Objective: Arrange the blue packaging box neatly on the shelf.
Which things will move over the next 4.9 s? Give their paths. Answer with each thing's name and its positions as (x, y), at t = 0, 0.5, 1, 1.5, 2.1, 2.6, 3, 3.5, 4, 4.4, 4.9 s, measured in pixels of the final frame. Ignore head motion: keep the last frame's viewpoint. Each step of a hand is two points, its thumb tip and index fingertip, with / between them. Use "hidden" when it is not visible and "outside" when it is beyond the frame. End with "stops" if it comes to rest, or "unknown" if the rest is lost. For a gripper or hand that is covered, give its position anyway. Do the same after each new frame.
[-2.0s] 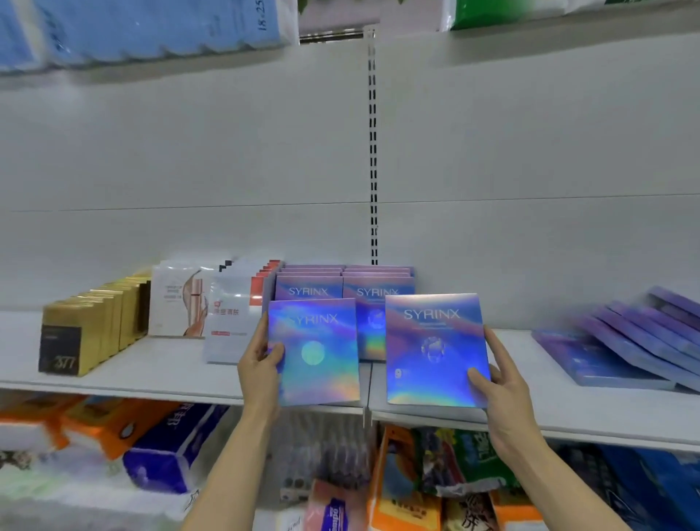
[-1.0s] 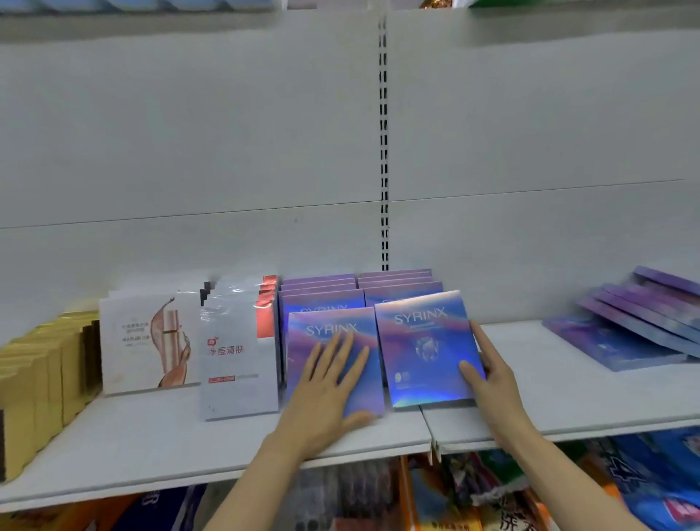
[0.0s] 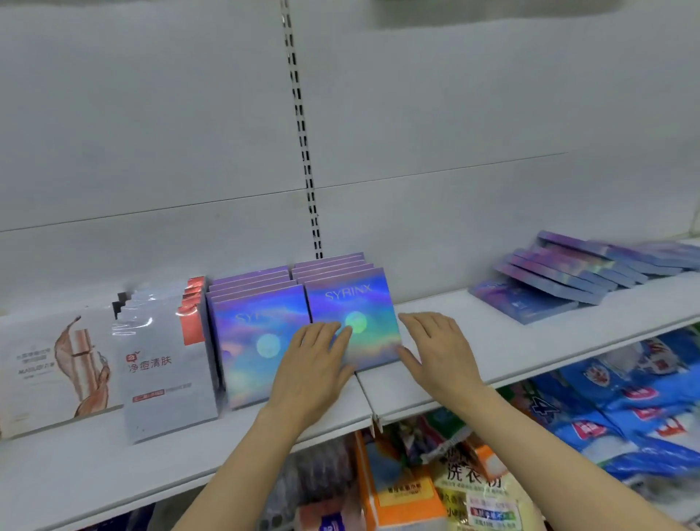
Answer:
blue holographic SYRINX box: (547, 284) (547, 284) (547, 284) (542, 285) (523, 249) (534, 257) (514, 276) (403, 319) (315, 357) (278, 358) (273, 353)
blue holographic SYRINX box: (591, 250) (591, 250) (591, 250) (591, 250) (612, 252) (616, 262) (596, 272) (510, 304) (436, 321) (391, 325) (363, 333)
left hand: (351, 363)/(342, 334) (506, 352)/(485, 336) (559, 278)/(540, 277) (523, 282)/(527, 278) (508, 265)/(501, 242) (516, 278)/(491, 250) (488, 282)/(460, 270) (367, 326)/(336, 313) (272, 366)/(241, 347) (282, 371)/(218, 339) (300, 385)/(272, 339)
right hand: (397, 344)/(404, 318) (562, 345)/(569, 320) (648, 315)/(654, 293) (625, 285)/(626, 259) (622, 263)/(610, 258) (645, 264)/(646, 251) (635, 282)/(634, 250) (549, 322)/(554, 283) (470, 331)/(473, 289) (421, 336)/(429, 294) (363, 359)/(374, 312)

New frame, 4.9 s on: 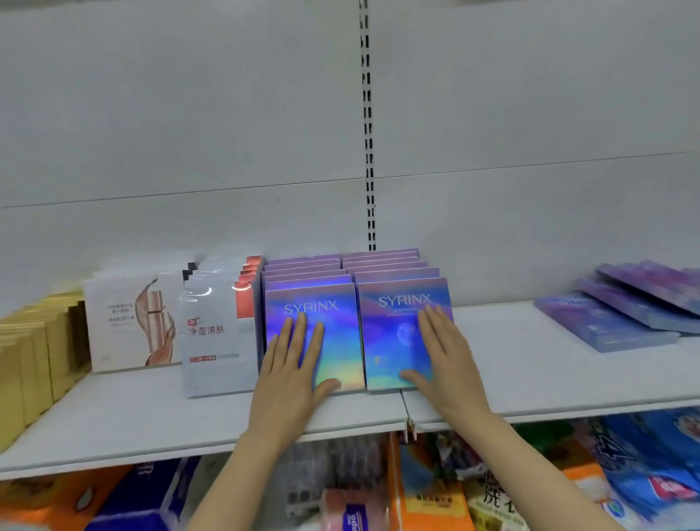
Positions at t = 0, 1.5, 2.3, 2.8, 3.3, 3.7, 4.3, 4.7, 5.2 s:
blue holographic SYRINX box: (314, 338) hidden hidden hidden hidden (275, 335) stops
blue holographic SYRINX box: (407, 333) (428, 327) stops
blue holographic SYRINX box: (654, 287) (654, 287) (630, 278) (652, 260) (652, 275) (590, 272) (495, 303) (374, 324) (308, 352)
blue holographic SYRINX box: hidden outside outside outside outside (693, 304) (585, 314) (502, 329) (427, 340)
left hand: (337, 374)/(315, 324) (653, 300)/(630, 294) (600, 262)/(590, 265) (626, 275)/(608, 258) (616, 301)/(588, 260) (547, 288)/(525, 259) (447, 321)/(427, 288) (333, 344)/(313, 310) (318, 371)/(259, 331)
right hand: (403, 359)/(421, 313) outside outside outside outside outside (644, 331)/(660, 289) (549, 343)/(565, 300) (456, 350)/(475, 312)

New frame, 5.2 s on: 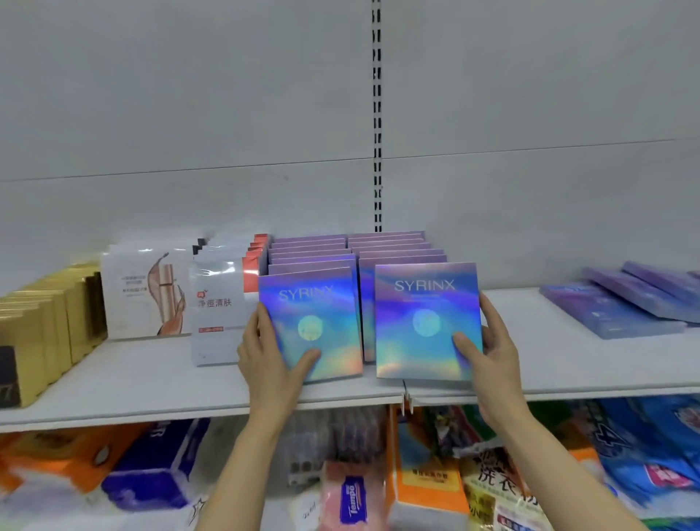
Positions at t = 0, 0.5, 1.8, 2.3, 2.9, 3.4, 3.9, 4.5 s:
blue holographic SYRINX box: (311, 326) (314, 322) hidden hidden hidden hidden (288, 321) (288, 321)
blue holographic SYRINX box: (428, 321) (411, 317) (361, 317) stops
blue holographic SYRINX box: (643, 294) (643, 294) (643, 294) (660, 296) (589, 265) (614, 267) (587, 300) (397, 305)
blue holographic SYRINX box: (669, 284) (669, 284) (669, 284) (669, 284) (686, 299) outside outside (547, 314)
left hand: (320, 345)/(265, 305) (330, 354)/(310, 310) (690, 320)/(657, 302) (648, 289)/(648, 289) (574, 263)/(568, 261) (590, 287)/(569, 247) (562, 326)/(531, 284) (361, 328)/(336, 290)
right hand: (455, 329)/(475, 293) (398, 347)/(410, 310) outside outside (671, 303)/outside outside outside (619, 328)/(634, 299)

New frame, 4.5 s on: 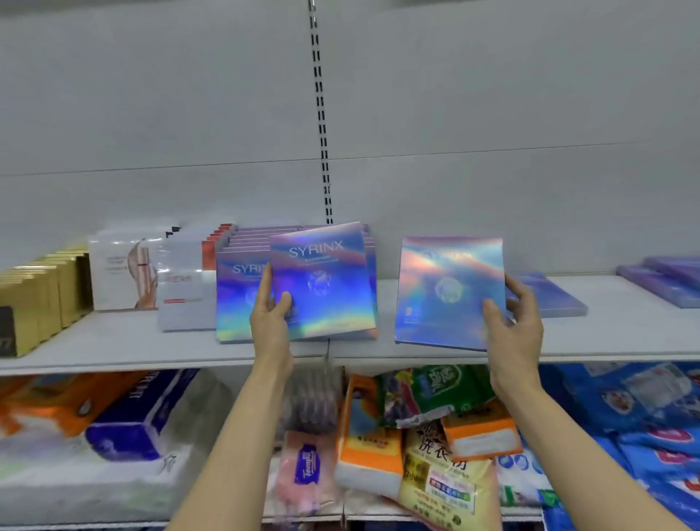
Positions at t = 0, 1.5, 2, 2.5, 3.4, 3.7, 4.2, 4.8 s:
blue holographic SYRINX box: (322, 281) (255, 303) (250, 304) stops
blue holographic SYRINX box: (451, 292) (356, 304) (342, 297) stops
blue holographic SYRINX box: (547, 296) (547, 296) (547, 296) (547, 296) (538, 284) (578, 267) (612, 265) (610, 271)
blue holographic SYRINX box: (678, 269) (678, 269) (678, 269) (678, 269) (678, 269) (678, 269) (690, 281) outside
left hand: (287, 298)/(268, 266) (285, 336)/(270, 294) (334, 327)/(335, 301) (497, 323)/(493, 297) (537, 281)/(512, 279) (565, 273)/(542, 254) (592, 262)/(572, 247) (587, 274)/(573, 250)
right hand: (487, 299)/(500, 276) (316, 330)/(345, 292) (395, 329)/(411, 310) (557, 345)/(569, 330) (572, 294)/(577, 298) (687, 277)/(699, 275) outside outside

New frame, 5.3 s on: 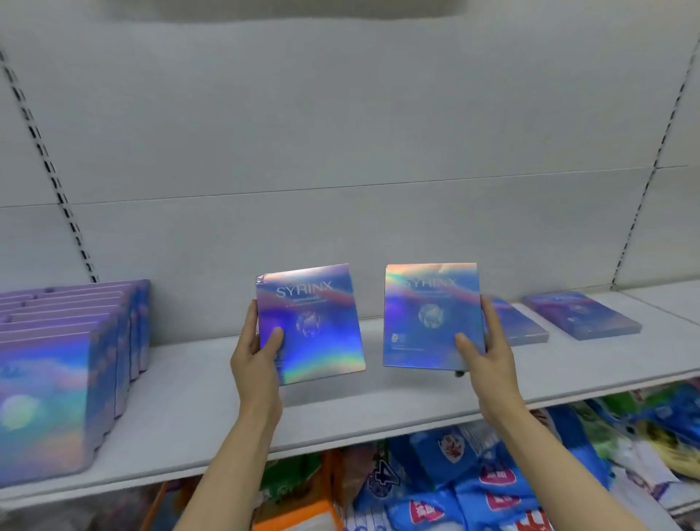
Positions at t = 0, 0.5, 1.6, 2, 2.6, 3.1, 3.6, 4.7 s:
blue holographic SYRINX box: (311, 324) (171, 373) outside outside outside outside stops
blue holographic SYRINX box: (433, 316) (331, 362) outside outside (22, 397) (13, 409) stops
left hand: (281, 332)/(256, 302) (130, 383)/(91, 337) outside outside outside outside (80, 484)/(107, 443) (478, 339)/(471, 333)
right hand: (457, 334)/(481, 294) (356, 392)/(382, 343) (21, 445)/(41, 385) outside/(34, 406) (7, 449)/(56, 379) (8, 475)/(57, 422) (149, 491)/(185, 449) (546, 373)/(560, 356)

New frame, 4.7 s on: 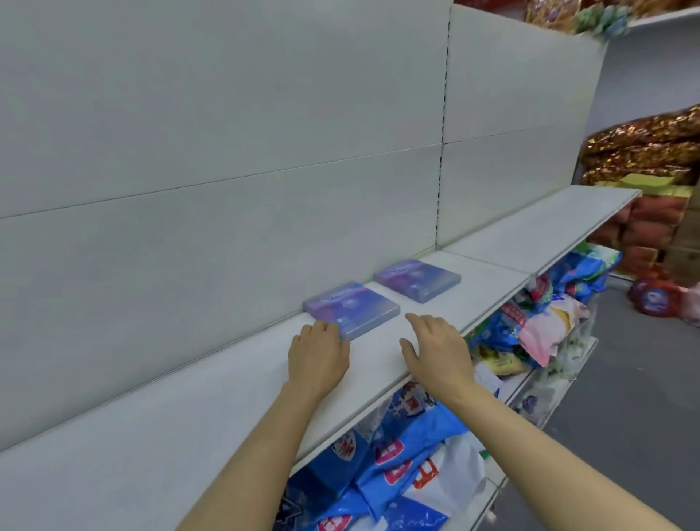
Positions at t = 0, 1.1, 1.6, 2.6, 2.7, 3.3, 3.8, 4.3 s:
blue holographic SYRINX box: (351, 309) (339, 304) (306, 309) (8, 513) outside hidden hidden hidden
blue holographic SYRINX box: (417, 279) (408, 284) (395, 291) (246, 402) (219, 432) outside outside outside
left hand: (341, 334)/(335, 329) (327, 299)/(308, 278) (290, 316)/(255, 293) outside outside unknown
right hand: (406, 346)/(412, 325) (408, 286)/(428, 264) (414, 277)/(422, 263) (273, 402)/(286, 349) (247, 438)/(262, 376) outside outside outside

